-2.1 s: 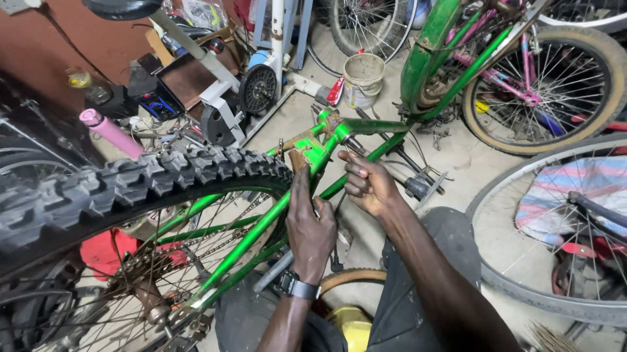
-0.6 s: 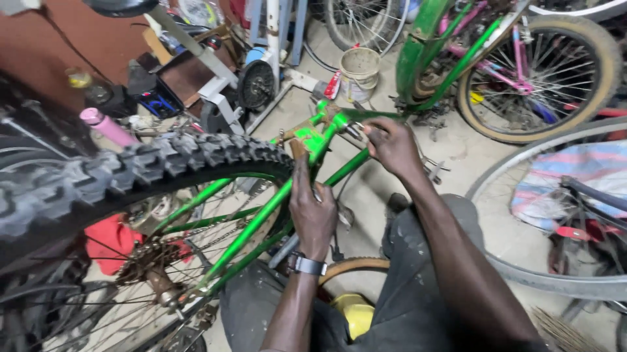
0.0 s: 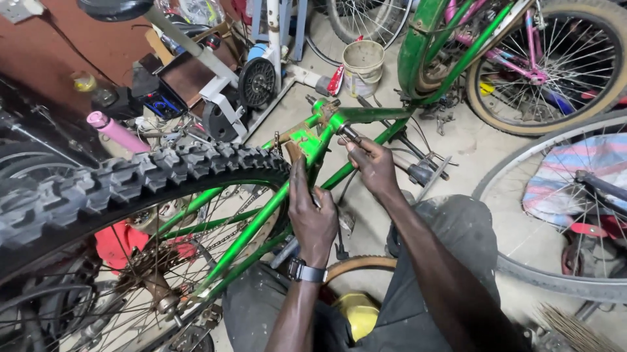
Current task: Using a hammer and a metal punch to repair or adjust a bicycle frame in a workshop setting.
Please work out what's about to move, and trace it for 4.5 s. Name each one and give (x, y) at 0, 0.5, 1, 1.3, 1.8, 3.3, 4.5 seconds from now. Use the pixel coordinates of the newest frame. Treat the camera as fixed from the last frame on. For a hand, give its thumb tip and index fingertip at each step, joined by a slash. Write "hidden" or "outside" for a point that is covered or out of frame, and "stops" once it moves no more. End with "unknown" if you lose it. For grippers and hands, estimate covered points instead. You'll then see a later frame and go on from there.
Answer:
claw hammer with grey metal handle: (290, 248) (290, 248) (290, 248) (314, 232) (348, 210) (373, 225) (372, 226)
left hand: (317, 189)/(302, 157) (318, 190)/(302, 155) (337, 193)/(327, 172) (359, 150)/(347, 139) (354, 143)/(360, 148) (345, 142)/(353, 143) (343, 140)/(352, 141)
right hand: (348, 145)/(341, 143) (345, 142)/(341, 148) (358, 136)/(351, 132) (363, 142)/(358, 130) (358, 218)/(356, 195) (375, 213)/(361, 206) (376, 211)/(364, 209)

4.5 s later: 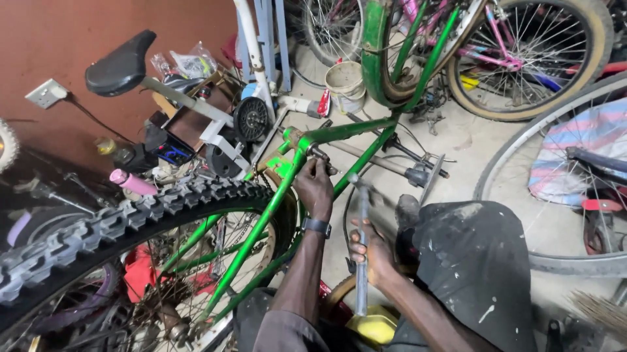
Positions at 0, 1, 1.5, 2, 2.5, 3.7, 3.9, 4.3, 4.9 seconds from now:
right hand: (365, 222)/(354, 222) (361, 226)/(349, 224) (373, 220)/(362, 221) (372, 219)/(360, 218) (361, 220)/(350, 219) (375, 218)/(364, 218) (376, 217)/(365, 218) (372, 214)/(360, 215) (367, 219)/(354, 220)

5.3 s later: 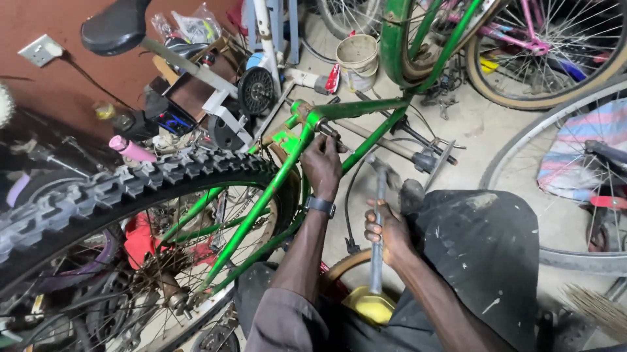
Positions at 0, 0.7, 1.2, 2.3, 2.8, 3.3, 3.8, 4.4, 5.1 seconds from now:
claw hammer with grey metal handle: (378, 217) (374, 221) (382, 214) (396, 200) (402, 188) (408, 161) (401, 173) (404, 181) (395, 195)
thin metal punch: (333, 143) (331, 142) (338, 151) (353, 131) (349, 126) (343, 123) (345, 134) (323, 147) (326, 145)
left hand: (329, 141)/(340, 141) (328, 140)/(337, 142) (343, 145)/(344, 149) (337, 130)/(338, 120) (331, 132)/(335, 121) (328, 131)/(331, 120) (331, 134)/(333, 128) (313, 140)/(317, 139) (324, 141)/(330, 135)
right hand: (381, 201)/(370, 202) (376, 207)/(364, 208) (384, 198)/(372, 199) (395, 193)/(385, 185) (397, 194)/(401, 173) (400, 163)/(404, 143) (393, 173)/(397, 155) (399, 175)/(399, 159) (389, 190)/(387, 179)

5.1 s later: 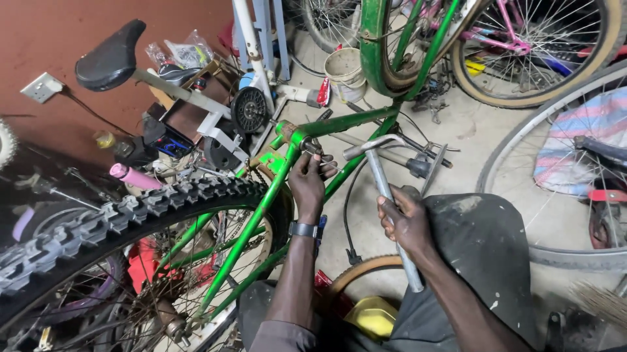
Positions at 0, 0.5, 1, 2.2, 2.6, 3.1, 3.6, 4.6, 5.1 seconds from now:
claw hammer with grey metal handle: (389, 205) (365, 234) (362, 242) (359, 235) (363, 232) (376, 229) (359, 241) (358, 244) (347, 230)
right hand: (382, 200)/(380, 189) (369, 212)/(352, 211) (367, 219)/(353, 216) (361, 215)/(346, 217) (363, 211)/(350, 212) (381, 206)/(366, 208) (359, 216)/(344, 218) (359, 226)/(349, 229) (349, 217)/(330, 221)

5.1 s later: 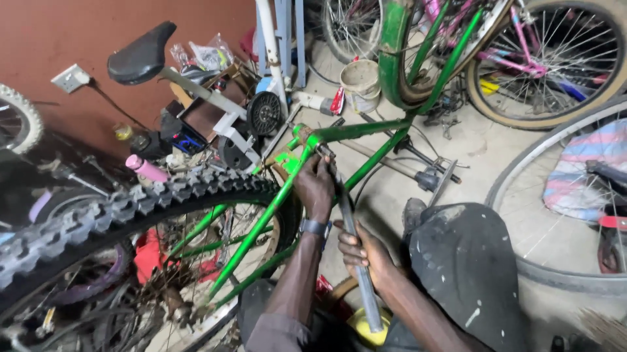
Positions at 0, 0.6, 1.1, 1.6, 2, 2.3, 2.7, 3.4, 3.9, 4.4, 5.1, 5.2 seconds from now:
claw hammer with grey metal handle: (354, 235) (393, 230) (398, 230) (423, 178) (414, 152) (408, 154) (404, 187) (396, 231) (368, 244) (373, 242) (333, 227) (328, 233)
thin metal punch: (325, 161) (354, 167) (349, 147) (350, 133) (346, 130) (346, 135) (351, 161) (330, 166) (330, 170) (328, 172) hidden hidden
left hand: (324, 161)/(323, 158) (337, 157)/(345, 155) (334, 147)/(337, 136) (339, 141)/(341, 132) (339, 141)/(341, 132) (340, 142)/(338, 134) (342, 158)/(338, 147) (326, 163)/(328, 155) (323, 161)/(324, 154) (324, 164)/(325, 159) (321, 228)/(324, 212) (317, 231)/(317, 214)
right hand: (357, 222)/(338, 224) (402, 209)/(389, 211) (407, 207)/(392, 210) (419, 181)/(415, 175) (408, 159)/(411, 139) (405, 160)/(405, 146) (403, 178)/(398, 168) (398, 207)/(382, 211) (365, 220)/(351, 225) (372, 219)/(360, 220) (344, 247)/(350, 230) (340, 254)/(345, 241)

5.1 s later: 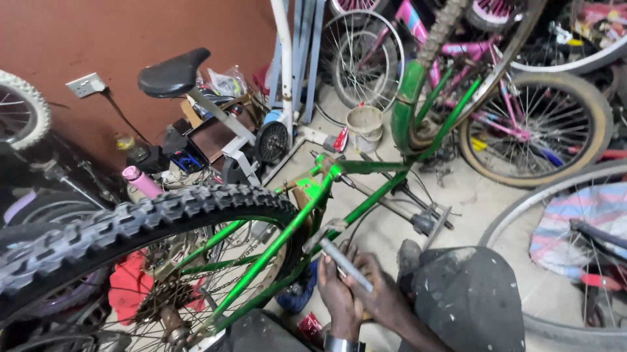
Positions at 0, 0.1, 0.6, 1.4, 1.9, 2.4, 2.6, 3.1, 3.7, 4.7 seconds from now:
claw hammer with grey metal handle: (340, 260) (335, 266) (315, 264) (317, 229) (331, 234) stops
thin metal punch: hidden hidden hidden (370, 189) (372, 193) (376, 190) (377, 188) (355, 183) stops
left hand: (330, 260)/(333, 244) (326, 262)/(326, 246) (322, 273)/(312, 261) (331, 213)/(320, 197) (336, 226)/(327, 201) (337, 213)/(331, 206) (332, 215)/(327, 205) (332, 215)/(331, 206) (334, 214)/(332, 208) (333, 215)/(333, 214)
right hand: (349, 282)/(356, 266) (344, 289)/(350, 276) (342, 296)/(340, 282) (363, 187)/(363, 181) (364, 188)/(364, 181) (366, 185)/(362, 185) (373, 186)/(371, 184) (348, 187)/(350, 187) (348, 187)/(351, 187) (361, 185)/(354, 176)

